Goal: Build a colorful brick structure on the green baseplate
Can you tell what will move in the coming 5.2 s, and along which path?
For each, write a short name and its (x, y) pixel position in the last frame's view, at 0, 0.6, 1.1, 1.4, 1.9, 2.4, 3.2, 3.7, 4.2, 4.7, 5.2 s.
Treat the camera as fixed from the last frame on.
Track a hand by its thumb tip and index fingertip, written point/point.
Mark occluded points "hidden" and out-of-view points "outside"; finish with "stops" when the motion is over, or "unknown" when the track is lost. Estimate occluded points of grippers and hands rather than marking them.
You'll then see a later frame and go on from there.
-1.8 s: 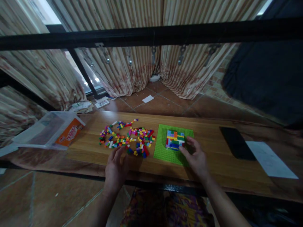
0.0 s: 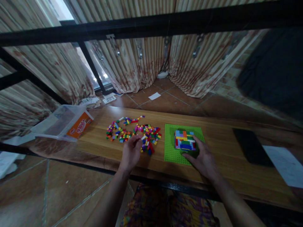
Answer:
pale pink brick: (143, 137) (180, 138) (180, 138) (179, 138) (181, 138) hidden hidden hidden hidden hidden hidden
small blue brick: hidden hidden hidden hidden hidden hidden hidden (150, 153) (150, 152) (182, 155) (180, 141)
left hand: (142, 140)/(144, 138) (176, 139)/(180, 139) (177, 137)/(181, 138) (176, 138)/(178, 136) (180, 136)/(177, 136) (180, 135)/(176, 134) (112, 139)/(112, 137) (112, 140)/(113, 137) stops
right hand: (184, 153)/(193, 136) (185, 152)/(193, 135) (186, 151)/(193, 136) (185, 152)/(193, 135) (184, 152)/(192, 135) (184, 152)/(192, 135) (190, 154)/(198, 138) (153, 157)/(150, 152) (148, 156)/(148, 152) (180, 159)/(179, 153) (183, 142)/(178, 140)

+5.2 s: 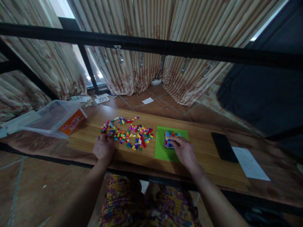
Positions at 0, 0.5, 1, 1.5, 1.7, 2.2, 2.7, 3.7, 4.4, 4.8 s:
right hand: (171, 141)/(168, 139) (170, 140)/(166, 141) (170, 141)/(166, 145) (168, 144)/(162, 144) (152, 154)/(147, 155) (152, 139)/(150, 135) (145, 143)/(140, 138) (134, 132)/(133, 133) (135, 131)/(134, 132) (134, 132)/(133, 134)

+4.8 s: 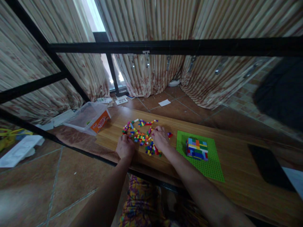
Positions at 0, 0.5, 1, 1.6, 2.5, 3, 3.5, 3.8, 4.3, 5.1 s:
small white brick: hidden (159, 135) (161, 146) (165, 145) (170, 143) stops
magenta brick: hidden hidden hidden (163, 140) (200, 154) (191, 148) stops
left hand: (128, 139)/(129, 138) (128, 138)/(129, 137) (129, 138)/(129, 137) (128, 138)/(129, 137) (129, 138)/(129, 137) (128, 138)/(129, 137) (128, 138)/(129, 137) (129, 138)/(129, 137) (129, 138)/(129, 137) (123, 134)/(124, 132)
right hand: (153, 135)/(152, 136) (159, 131)/(157, 133) (162, 147)/(162, 148) (161, 139)/(161, 140) (200, 155)/(198, 152) (194, 149)/(190, 150) (194, 148)/(193, 145) (193, 146)/(197, 142) (197, 147)/(202, 143) (177, 168)/(174, 164)

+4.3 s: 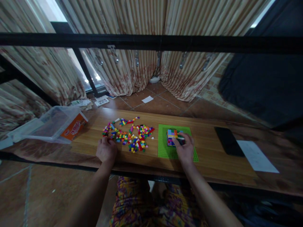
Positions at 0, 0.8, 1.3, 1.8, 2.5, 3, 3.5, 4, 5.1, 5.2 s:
dark blue brick: hidden hidden hidden (113, 130) (180, 156) (182, 139) (182, 139) hidden hidden hidden
left hand: (110, 141)/(110, 139) (103, 137)/(104, 135) (116, 135)/(116, 133) (117, 132)/(118, 130) (181, 159)/(182, 148) (167, 151)/(170, 142) (183, 150)/(183, 139) (183, 151)/(182, 140) (137, 130)/(138, 130) (151, 137)/(152, 137)
right hand: (175, 137)/(179, 133) (159, 160)/(157, 157) (158, 160)/(157, 157) (158, 159)/(156, 157) (184, 157)/(179, 155) (186, 140)/(182, 139) (183, 138)/(182, 138) (183, 141)/(181, 140) (189, 140)/(188, 139) (191, 141)/(189, 139)

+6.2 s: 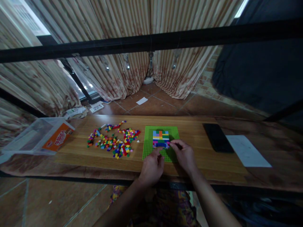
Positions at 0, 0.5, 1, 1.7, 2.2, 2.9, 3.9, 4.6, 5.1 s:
left hand: (163, 157)/(164, 149) (166, 158)/(167, 143) (163, 155)/(167, 140) (161, 154)/(166, 138) (162, 155)/(163, 139) (149, 156)/(146, 148) (86, 151)/(85, 146) (90, 149)/(90, 146) (89, 149)/(90, 146)
right hand: (171, 143)/(170, 144) (168, 142)/(168, 143) (167, 140)/(168, 142) (167, 139)/(168, 143) (168, 139)/(168, 142) (178, 157)/(175, 155) (137, 161)/(135, 160) (120, 156)/(121, 153) (119, 148)/(121, 148)

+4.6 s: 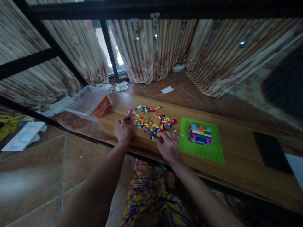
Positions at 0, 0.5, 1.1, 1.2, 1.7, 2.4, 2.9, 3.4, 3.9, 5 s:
small purple brick: hidden (160, 131) (180, 143) (184, 146) (211, 145) (186, 142) (169, 125) (178, 126) (178, 136) (175, 144)
right hand: (157, 138)/(157, 136) (160, 130)/(159, 131) (183, 143)/(181, 141) (187, 145)/(185, 144) (212, 147)/(211, 145) (187, 142)/(186, 140) (169, 125)/(169, 125) (178, 126)/(178, 124) (180, 136)/(180, 133) (176, 146)/(176, 142)

